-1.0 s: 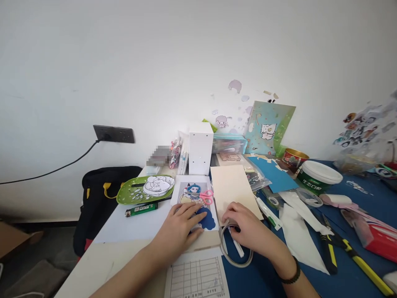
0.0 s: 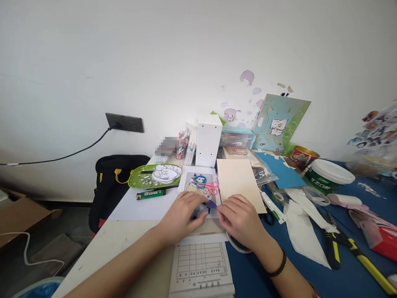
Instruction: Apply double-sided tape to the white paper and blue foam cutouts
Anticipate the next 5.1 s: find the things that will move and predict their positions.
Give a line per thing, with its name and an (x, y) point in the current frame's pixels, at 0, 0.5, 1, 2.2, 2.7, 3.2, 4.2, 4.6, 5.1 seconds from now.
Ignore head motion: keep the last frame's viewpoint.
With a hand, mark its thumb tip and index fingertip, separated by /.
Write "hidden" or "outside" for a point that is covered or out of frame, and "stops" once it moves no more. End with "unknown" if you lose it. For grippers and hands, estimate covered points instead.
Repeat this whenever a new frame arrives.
blue cutout with white back: (210, 206) (209, 201) (200, 196) (214, 216) (205, 142) (209, 155) (194, 143) (189, 144) (202, 150)
white double-sided tape roll: (239, 239) (239, 239) (240, 235) (232, 216) (234, 137) (220, 135) (212, 145) (205, 137) (211, 144)
left hand: (206, 213)/(211, 204) (210, 202)/(207, 206) (200, 194)/(199, 197) (213, 212)/(212, 222) (198, 133)/(201, 140) (202, 140)/(201, 152) (195, 143)/(198, 138) (189, 140)/(196, 132) (199, 140)/(206, 125)
right hand: (221, 211)/(216, 219) (222, 199)/(218, 207) (228, 212)/(232, 227) (222, 210)/(220, 217) (238, 131)/(234, 137) (239, 132)/(230, 133) (252, 144)/(324, 83) (224, 139)/(218, 123) (227, 140)/(230, 144)

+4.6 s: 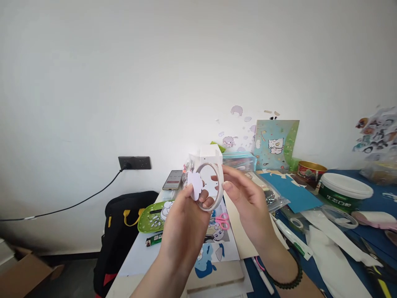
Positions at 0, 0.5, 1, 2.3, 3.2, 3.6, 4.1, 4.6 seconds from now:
blue cutout with white back: (195, 184) (207, 188) (215, 195) (213, 202) (214, 204) (212, 197) (221, 195) (221, 194)
white double-sided tape roll: (208, 186) (214, 192) (280, 231) (267, 252) (259, 246) (270, 251) (255, 248) (255, 245)
left hand: (195, 183)/(200, 177) (204, 184)/(208, 168) (213, 190)/(203, 201) (209, 194)/(193, 206) (214, 197)/(199, 206) (211, 191)/(202, 200) (222, 199)/(223, 190) (221, 199)/(224, 189)
right hand: (224, 182)/(217, 169) (227, 183)/(230, 186) (259, 178)/(263, 185) (232, 193)/(239, 207) (230, 196)/(243, 208) (238, 197)/(252, 209) (228, 197)/(235, 209) (230, 194)/(235, 207)

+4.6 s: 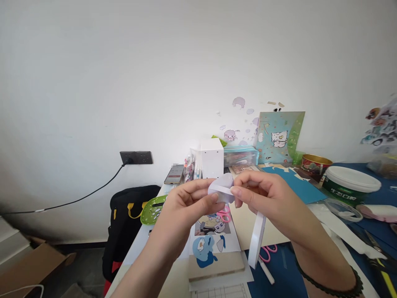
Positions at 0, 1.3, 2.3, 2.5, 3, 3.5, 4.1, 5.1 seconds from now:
blue cutout with white back: (221, 188) (221, 190) (216, 189) (216, 190) (216, 191) (215, 191) (206, 225) (231, 228)
white double-sided tape roll: (257, 239) (257, 238) (252, 232) (249, 229) (244, 225) (239, 214) hidden (246, 208)
left hand: (222, 193)/(225, 183) (224, 193)/(229, 189) (215, 184)/(217, 194) (213, 184)/(215, 197) (218, 190)/(219, 203) (195, 177)/(216, 188) (215, 214)/(221, 224) (231, 221)/(238, 227)
right hand: (231, 188)/(236, 201) (229, 192)/(235, 202) (228, 193)/(233, 206) (226, 191)/(231, 203) (227, 190)/(230, 203) (234, 185)/(228, 189) (225, 208)/(216, 208) (233, 201)/(216, 176)

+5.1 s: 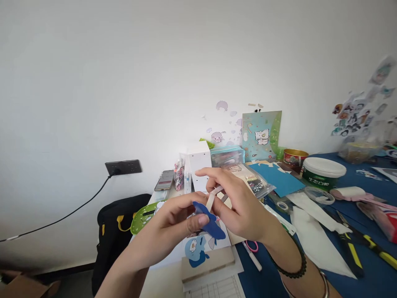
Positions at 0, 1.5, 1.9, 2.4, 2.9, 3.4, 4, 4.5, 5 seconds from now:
blue cutout with white back: (209, 221) (174, 205) (195, 250) (197, 256) (194, 254) (190, 243) (169, 192) (168, 188) (179, 187)
white double-sided tape roll: (222, 201) (173, 193) (181, 216) (182, 220) (179, 221) (177, 218) (162, 184) (158, 178) (183, 176)
large pink-handled scissors: (251, 245) (281, 277) outside outside outside outside (308, 271) (212, 219) (210, 229)
left hand: (209, 215)/(216, 219) (174, 200)/(183, 200) (190, 235)/(199, 244) (190, 242)/(198, 255) (190, 243)/(204, 248) (191, 239)/(203, 245) (172, 192)/(176, 193) (168, 185)/(170, 194) (183, 183)/(188, 187)
right hand: (212, 197)/(194, 176) (303, 292)/(293, 289) unknown

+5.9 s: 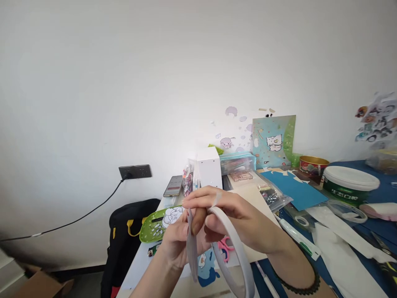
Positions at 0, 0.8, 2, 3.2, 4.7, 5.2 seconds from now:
blue cutout with white back: (192, 246) (197, 245) (204, 190) (207, 217) (204, 192) (203, 192)
white double-sided tape roll: (231, 252) (235, 251) (251, 211) (222, 196) (238, 246) (235, 244)
left hand: (196, 220)/(192, 230) (200, 227)/(200, 237) (206, 195)/(203, 207) (201, 200)/(202, 214) (198, 192)/(203, 193) (194, 194)/(202, 186)
right hand: (202, 221)/(183, 210) (208, 225)/(197, 215) (217, 186)/(222, 189) (232, 171)/(233, 185) (201, 200)/(201, 215) (204, 198)/(203, 214)

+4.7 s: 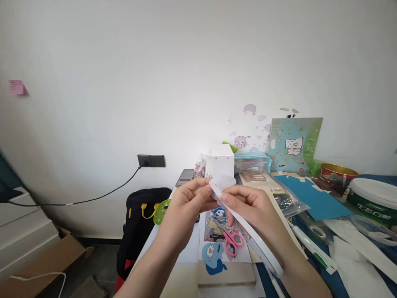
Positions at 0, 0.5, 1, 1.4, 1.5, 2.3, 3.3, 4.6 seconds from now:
blue cutout with white back: (223, 185) (221, 184) (222, 184) (223, 185) (223, 185) (217, 187) (220, 184) (211, 226)
white double-sided tape roll: (256, 240) (253, 237) (252, 238) (250, 238) (249, 239) (252, 247) (240, 241) (261, 194)
left hand: (217, 184)/(220, 185) (214, 185)/(220, 179) (215, 184)/(220, 179) (217, 185)/(220, 182) (219, 187)/(220, 185) (209, 182)/(212, 188) (226, 191)/(230, 191) (208, 185)/(217, 210)
right hand: (220, 192)/(218, 206) (223, 190)/(221, 205) (223, 189)/(223, 205) (224, 189)/(222, 205) (223, 190)/(223, 206) (219, 199)/(223, 216) (227, 200)/(231, 213) (233, 207)/(230, 207)

